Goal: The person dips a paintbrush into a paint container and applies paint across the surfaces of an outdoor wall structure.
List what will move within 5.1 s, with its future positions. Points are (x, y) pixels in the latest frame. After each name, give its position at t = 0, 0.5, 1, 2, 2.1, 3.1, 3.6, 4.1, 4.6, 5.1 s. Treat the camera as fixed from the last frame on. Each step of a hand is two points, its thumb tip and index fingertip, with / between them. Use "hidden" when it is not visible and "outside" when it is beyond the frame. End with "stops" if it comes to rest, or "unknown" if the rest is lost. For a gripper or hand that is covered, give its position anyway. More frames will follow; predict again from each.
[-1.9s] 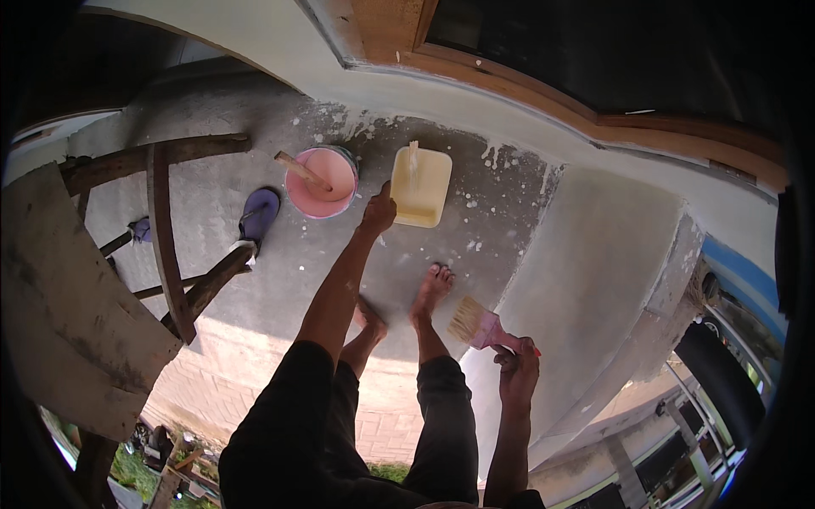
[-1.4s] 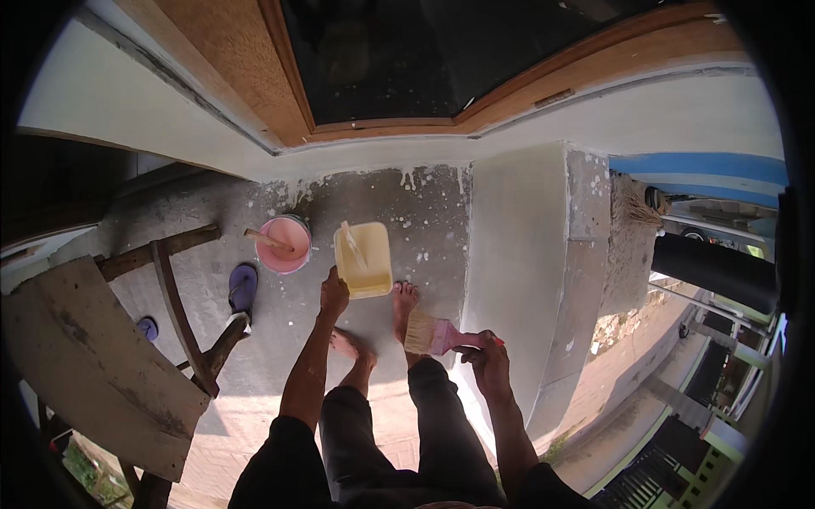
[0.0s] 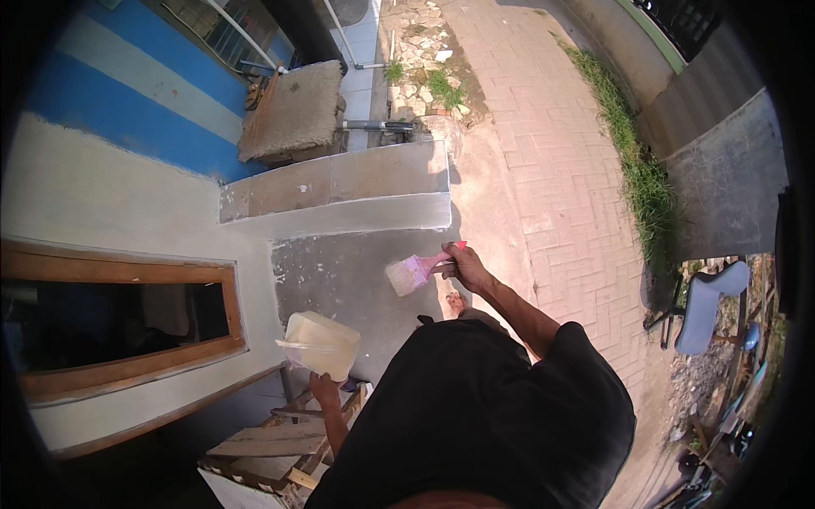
pink-handled paintbrush: (418, 270) (469, 257) (512, 245) (447, 256) (446, 256) (443, 243) (442, 251) (449, 235) (457, 145) (458, 163)
cream plastic paint container: (321, 345) (356, 277) (410, 267) (440, 266) (439, 266) (432, 251) stops
left hand: (329, 373)/(323, 362) (339, 310)/(338, 300) (383, 304)/(380, 294) (443, 291)/(439, 285) (442, 291)/(439, 284) (433, 266)/(426, 264) (410, 272)/(396, 270) (385, 278)/(374, 278) (390, 275)/(380, 275) (386, 285)/(377, 283)
right hand: (448, 245)/(441, 253) (503, 251)/(493, 254) (532, 245)/(528, 244) (449, 260)/(448, 254) (447, 260)/(446, 254) (443, 237)/(447, 240) (442, 248)/(445, 249) (459, 226)/(458, 228) (472, 150)/(467, 148) (463, 156)/(462, 158)

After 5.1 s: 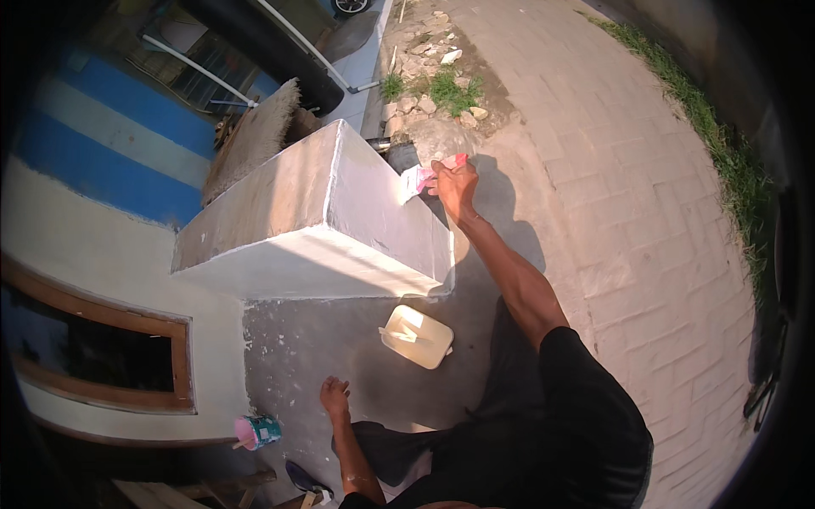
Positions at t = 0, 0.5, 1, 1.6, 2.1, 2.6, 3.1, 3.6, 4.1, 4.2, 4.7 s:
pink-handled paintbrush: (423, 177) (439, 207) (397, 164) (384, 137) (411, 214) (429, 235) (385, 193) (384, 217) (446, 258) (428, 252) (400, 231)
left hand: (338, 381)/(331, 376) (281, 379)/(276, 366) (329, 366)/(341, 362) (368, 366)/(375, 371) stops
right hand: (429, 161)/(430, 166) (451, 190)/(453, 195) (426, 157)/(422, 161) (393, 127)/(389, 132) (427, 199)/(432, 214) (445, 221)/(443, 225) (413, 186)/(408, 188) (396, 209)/(398, 220) (448, 245)/(450, 253) (441, 241)/(446, 249) (424, 219)/(422, 222)

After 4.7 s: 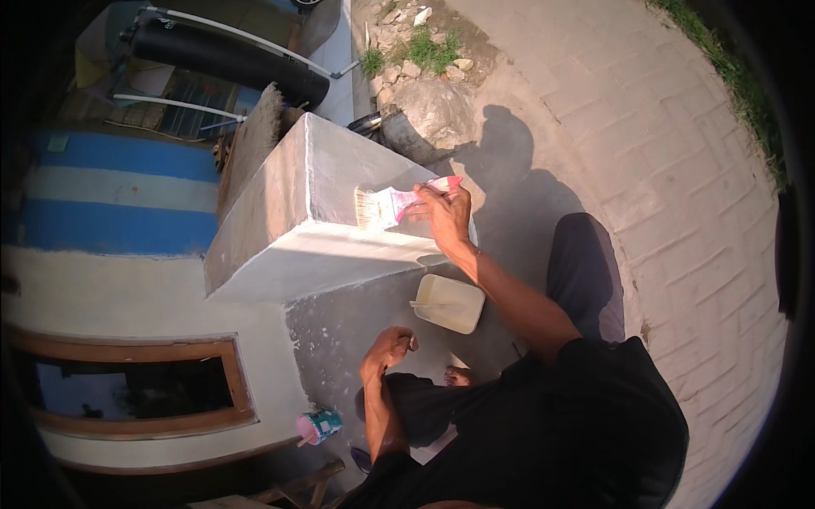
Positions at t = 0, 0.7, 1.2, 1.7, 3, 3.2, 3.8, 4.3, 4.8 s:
pink-handled paintbrush: (399, 204) (424, 183) (391, 142) (475, 173) (451, 311) (453, 316) (463, 277) (451, 194) (487, 223)
left hand: (407, 342)/(412, 348) (405, 350)/(411, 355) (403, 349)/(410, 355) (406, 349)/(414, 355) (386, 344)/(393, 348) (385, 347)/(392, 350) (382, 348)/(390, 353) (374, 345)/(378, 348) (413, 347)/(410, 351)
right hand: (419, 186)/(419, 189) (442, 170)/(440, 173) (407, 128)/(410, 136) (479, 158)/(486, 163) (451, 312)/(455, 308) (449, 312)/(455, 306) (467, 260)/(472, 261) (473, 176)/(469, 179) (489, 212)/(493, 214)

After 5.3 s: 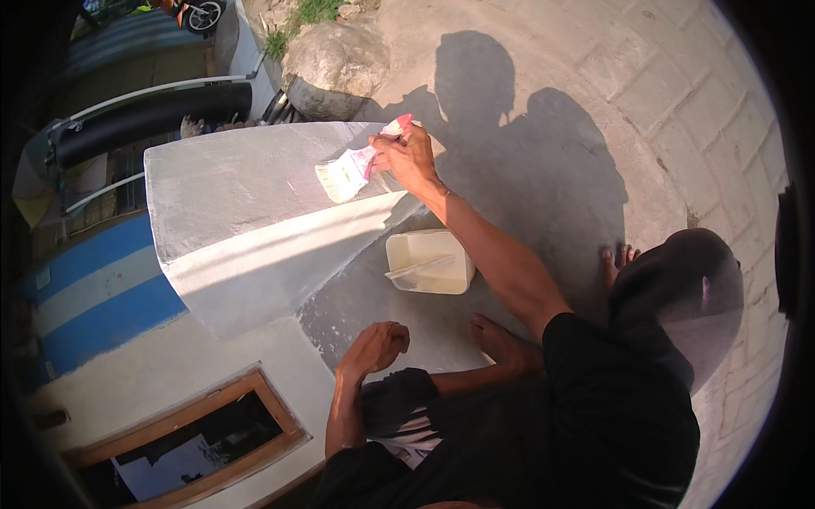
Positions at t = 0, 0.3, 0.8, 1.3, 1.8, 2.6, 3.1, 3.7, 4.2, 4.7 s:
pink-handled paintbrush: (358, 164) (442, 155) (413, 162) (349, 152) (434, 140) (426, 119) (326, 130) (202, 136) (330, 110) (202, 163)
left hand: (398, 341)/(399, 346) (398, 340)/(400, 343) (394, 339)/(400, 341) (392, 338)/(397, 342) (391, 337)/(399, 340) (387, 334)/(396, 339) (387, 330)/(394, 336) (387, 330)/(393, 335) (384, 326)/(391, 330) (382, 322)/(387, 327)
right hand: (377, 135)/(380, 139) (441, 146)/(450, 143) (425, 141)/(428, 146) (351, 131)/(361, 134) (430, 125)/(436, 121) (420, 111)/(428, 107) (337, 102)/(340, 105) (205, 105)/(220, 109) (323, 88)/(332, 90) (210, 122)/(220, 129)

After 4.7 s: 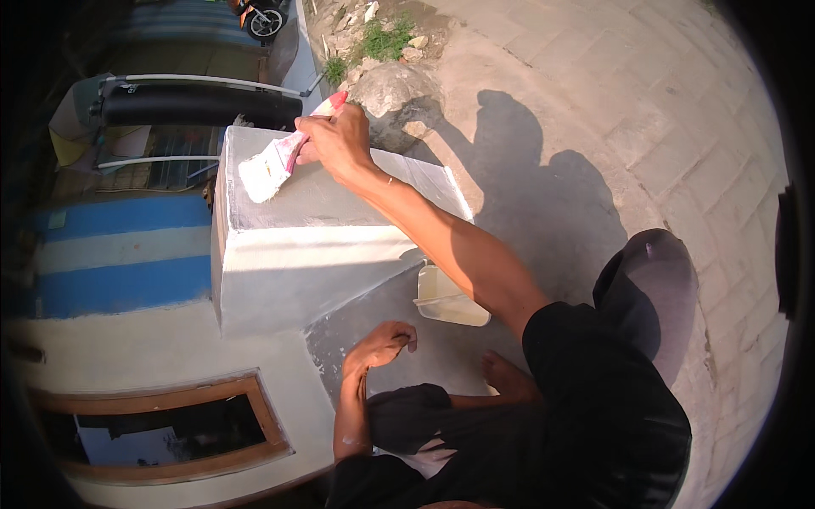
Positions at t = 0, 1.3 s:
pink-handled paintbrush: (287, 154) (426, 281)
left hand: (407, 339)/(410, 346) (423, 358)/(420, 357)
right hand: (305, 120)/(310, 130) (433, 286)/(432, 280)

